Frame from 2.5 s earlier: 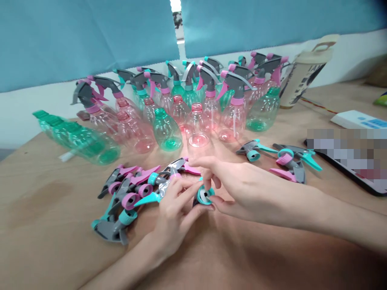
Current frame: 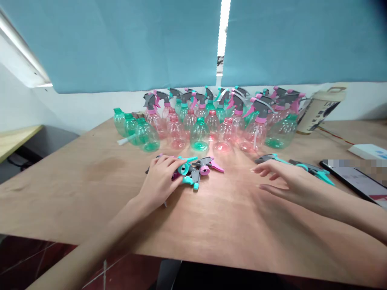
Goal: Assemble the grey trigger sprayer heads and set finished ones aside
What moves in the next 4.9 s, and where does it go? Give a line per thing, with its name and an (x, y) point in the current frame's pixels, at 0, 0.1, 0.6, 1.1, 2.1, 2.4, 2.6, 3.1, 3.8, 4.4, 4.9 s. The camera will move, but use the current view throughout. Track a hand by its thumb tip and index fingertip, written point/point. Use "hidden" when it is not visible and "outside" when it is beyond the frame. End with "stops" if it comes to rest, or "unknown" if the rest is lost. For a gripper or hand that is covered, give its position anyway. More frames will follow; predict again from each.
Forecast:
grey sprayer head with teal collar and trigger: (184, 168) (184, 168) (189, 154) stops
grey sprayer head with teal collar and trigger: (268, 159) (268, 159) (268, 159) (268, 159) (272, 155) (261, 160) (249, 173) (244, 183) (236, 188) (229, 184) (230, 183)
grey sprayer head with pink collar and trigger: (304, 174) (304, 174) (304, 174) (304, 174) (304, 174) (304, 174) (304, 174) (279, 177) (284, 197) stops
left hand: (183, 174)/(187, 162) (187, 178)/(189, 163) (220, 185)/(225, 175) (252, 177)/(255, 174) (268, 162)/(282, 161) (257, 169)/(273, 164) (251, 180)/(259, 173) (247, 189)/(249, 180) (238, 192)/(241, 183) (232, 188)/(234, 179) (230, 189)/(235, 179)
right hand: (260, 185)/(255, 175) (264, 185)/(259, 176) (285, 167)/(279, 160) (291, 170)/(288, 158) (282, 198)/(279, 176) (283, 195)/(280, 174) (287, 184)/(290, 160) (263, 187)/(257, 161) (257, 181)/(251, 177) (248, 199)/(253, 197) (243, 186)/(261, 191)

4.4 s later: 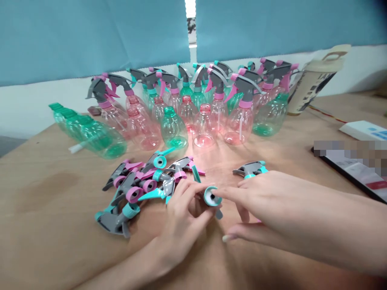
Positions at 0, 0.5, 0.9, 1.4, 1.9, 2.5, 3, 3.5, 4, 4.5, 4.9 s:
grey sprayer head with teal collar and trigger: (210, 197) (209, 198) (211, 198) (211, 199) (213, 201) (212, 200) (212, 198) (212, 198) (213, 199) (214, 202) (217, 207)
left hand: (212, 204)/(214, 193) (210, 205)/(216, 191) (210, 204)/(218, 193) (210, 204)/(219, 189) (212, 206)/(221, 194) (211, 204)/(222, 185) (212, 203)/(224, 191) (210, 204)/(222, 194) (212, 205)/(223, 202) (211, 206)/(219, 207) (216, 211)/(221, 213)
right hand: (230, 230)/(237, 223) (223, 208)/(247, 213) (220, 200)/(235, 212) (219, 199)/(215, 202) (220, 199)/(216, 204) (218, 201)/(216, 202) (215, 196)/(215, 201) (219, 196)/(214, 201) (222, 196)/(220, 203) (223, 194)/(219, 201) (230, 200)/(225, 207)

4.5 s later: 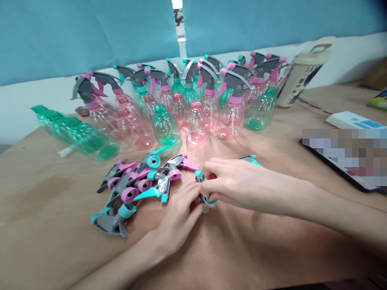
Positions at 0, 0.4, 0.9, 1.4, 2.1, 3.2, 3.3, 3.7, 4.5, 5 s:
grey sprayer head with teal collar and trigger: (208, 197) (211, 202) (212, 199) (214, 203) (206, 192) (205, 191) (206, 192) (204, 189) (202, 192) (202, 193)
left hand: (205, 202)/(213, 202) (210, 206)/(214, 208) (210, 203)/(214, 208) (214, 208)/(218, 210) (203, 199)/(212, 189) (204, 198)/(211, 185) (204, 198)/(211, 187) (205, 197)/(211, 185) (207, 199)/(208, 187) (204, 200)/(208, 193)
right hand: (215, 190)/(212, 197) (223, 195)/(218, 202) (220, 195)/(222, 203) (239, 202)/(227, 204) (209, 181)/(204, 175) (212, 186)/(204, 186) (212, 188)/(207, 187) (214, 181)/(212, 191) (215, 186)/(199, 177) (211, 192)/(192, 176)

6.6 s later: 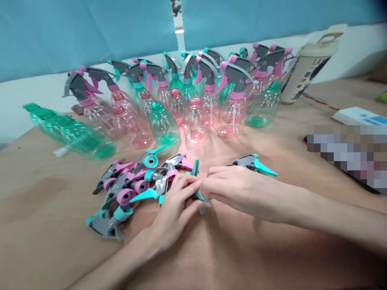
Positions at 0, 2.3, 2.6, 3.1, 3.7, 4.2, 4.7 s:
grey sprayer head with teal collar and trigger: (201, 192) (164, 156) stops
grey sprayer head with teal collar and trigger: (249, 163) (249, 163) (249, 163) (248, 162) (214, 177) (208, 195) (199, 198)
grey sprayer head with pink collar and trigger: (269, 209) (269, 209) (269, 209) (269, 209) (283, 179) (274, 170) (263, 159)
left hand: (204, 199)/(210, 203) (125, 186)/(124, 167) (115, 189)/(117, 168) (235, 183)/(252, 178) (222, 193)/(230, 178) (218, 209)/(219, 196) (210, 206)/(203, 198)
right hand: (215, 192)/(213, 204) (162, 213)/(166, 173) (191, 207)/(188, 160) (270, 219)/(260, 192) (276, 198)/(275, 190) (236, 204)/(236, 203) (219, 236)/(227, 224)

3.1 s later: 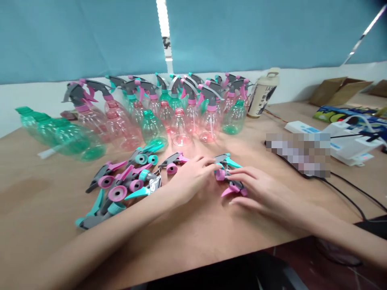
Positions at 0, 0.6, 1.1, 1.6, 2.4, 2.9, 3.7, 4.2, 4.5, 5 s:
grey sprayer head with teal collar and trigger: (223, 162) (196, 176) (189, 188) (181, 190) (183, 190) (183, 193) (190, 205) (194, 205) (193, 202) (187, 191)
grey sprayer head with pink collar and trigger: (233, 182) (241, 169) (236, 162) (231, 156) stops
left hand: (210, 175)/(222, 171) (200, 185)/(206, 172) (193, 192)/(193, 181) (187, 191)/(181, 184) (187, 192)/(186, 179) (190, 198)/(188, 184) (197, 203)/(193, 200) (197, 211)/(194, 198) (195, 207)/(193, 199) (188, 193)/(187, 183)
right hand: (233, 199)/(226, 180) (241, 186)/(241, 181) (203, 182)/(205, 183) (189, 202)/(197, 198) (184, 189)/(180, 191) (185, 191)/(182, 193) (191, 198)/(195, 202) (188, 197)/(194, 203) (190, 191)/(194, 201) (183, 172)/(182, 179)

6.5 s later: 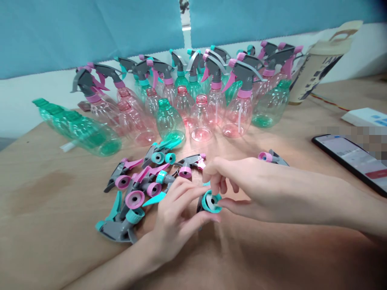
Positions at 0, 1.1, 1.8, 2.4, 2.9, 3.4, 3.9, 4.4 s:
grey sprayer head with teal collar and trigger: (210, 202) (210, 200) (212, 204) (177, 184) (159, 176) (154, 177) stops
grey sprayer head with pink collar and trigger: (272, 159) (272, 159) (272, 159) (272, 159) (274, 165) (255, 168) (222, 203) (205, 200)
left hand: (221, 217)/(215, 195) (216, 211)/(213, 191) (214, 207)/(215, 201) (178, 197)/(179, 178) (168, 186)/(164, 171) (214, 200)/(222, 190) (212, 205)/(212, 186) (202, 197)/(204, 190)
right hand: (224, 199)/(216, 195) (228, 192)/(224, 194) (234, 202)/(227, 211) (262, 183)/(258, 165) (268, 172)/(264, 165) (253, 171)/(251, 161) (229, 221)/(219, 200) (214, 203)/(207, 189)

